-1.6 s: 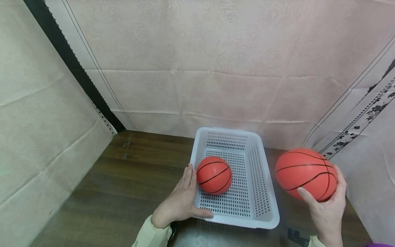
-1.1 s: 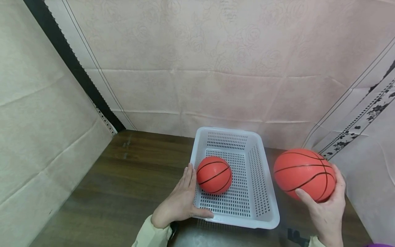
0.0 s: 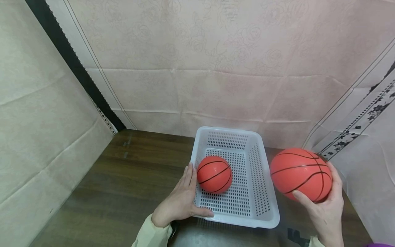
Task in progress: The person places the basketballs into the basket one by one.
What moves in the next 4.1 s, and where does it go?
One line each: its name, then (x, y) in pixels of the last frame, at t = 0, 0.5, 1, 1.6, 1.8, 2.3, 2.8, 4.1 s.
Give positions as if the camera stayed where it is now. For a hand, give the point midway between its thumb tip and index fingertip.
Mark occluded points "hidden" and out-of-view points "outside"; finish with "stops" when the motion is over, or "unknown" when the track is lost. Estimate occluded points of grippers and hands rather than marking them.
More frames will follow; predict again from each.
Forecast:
large orange basketball: (301, 175) (300, 176) (300, 176) (299, 176) (298, 176) (297, 176) (295, 176) (292, 177)

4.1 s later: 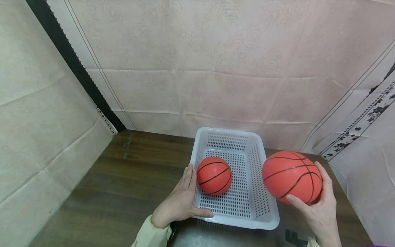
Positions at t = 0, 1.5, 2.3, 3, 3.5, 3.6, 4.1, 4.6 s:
large orange basketball: (292, 178) (286, 179) (283, 180) (282, 180) (280, 180) (279, 180) (276, 180) (275, 181)
right hand: (301, 176) (294, 177) (291, 177) (289, 177) (287, 177) (286, 177) (283, 177) (281, 177)

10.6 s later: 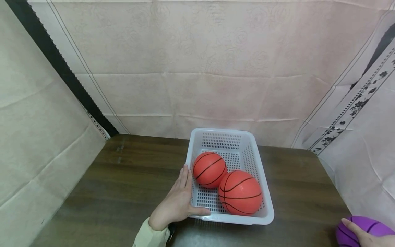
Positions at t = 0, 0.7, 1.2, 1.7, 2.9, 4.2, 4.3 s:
purple basketball: hidden (358, 217) (350, 200) (343, 193) (330, 180) (316, 173) (314, 172)

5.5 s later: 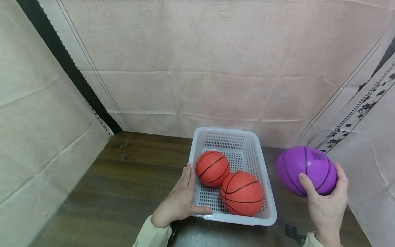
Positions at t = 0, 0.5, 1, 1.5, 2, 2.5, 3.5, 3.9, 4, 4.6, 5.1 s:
purple basketball: (306, 172) (300, 170) (293, 169) (287, 168) (285, 169) (286, 169) (281, 164) (277, 163) (276, 162) (272, 161) (269, 159)
right hand: (317, 169) (310, 167) (303, 166) (297, 165) (293, 165) (295, 165) (288, 158) (282, 156) (281, 156) (275, 155) (272, 152)

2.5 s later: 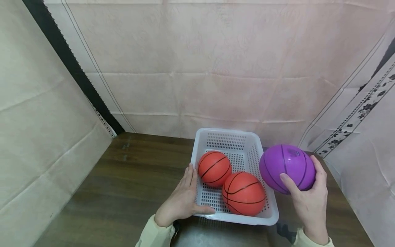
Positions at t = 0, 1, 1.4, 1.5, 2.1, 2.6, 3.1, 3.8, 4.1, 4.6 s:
purple basketball: (287, 169) (282, 164) (278, 163) (277, 162) (273, 162) (271, 159) (267, 156) (264, 156) (262, 156) (258, 157)
right hand: (296, 164) (289, 157) (284, 156) (282, 155) (276, 155) (273, 152) (269, 150) (265, 148) (263, 148) (257, 148)

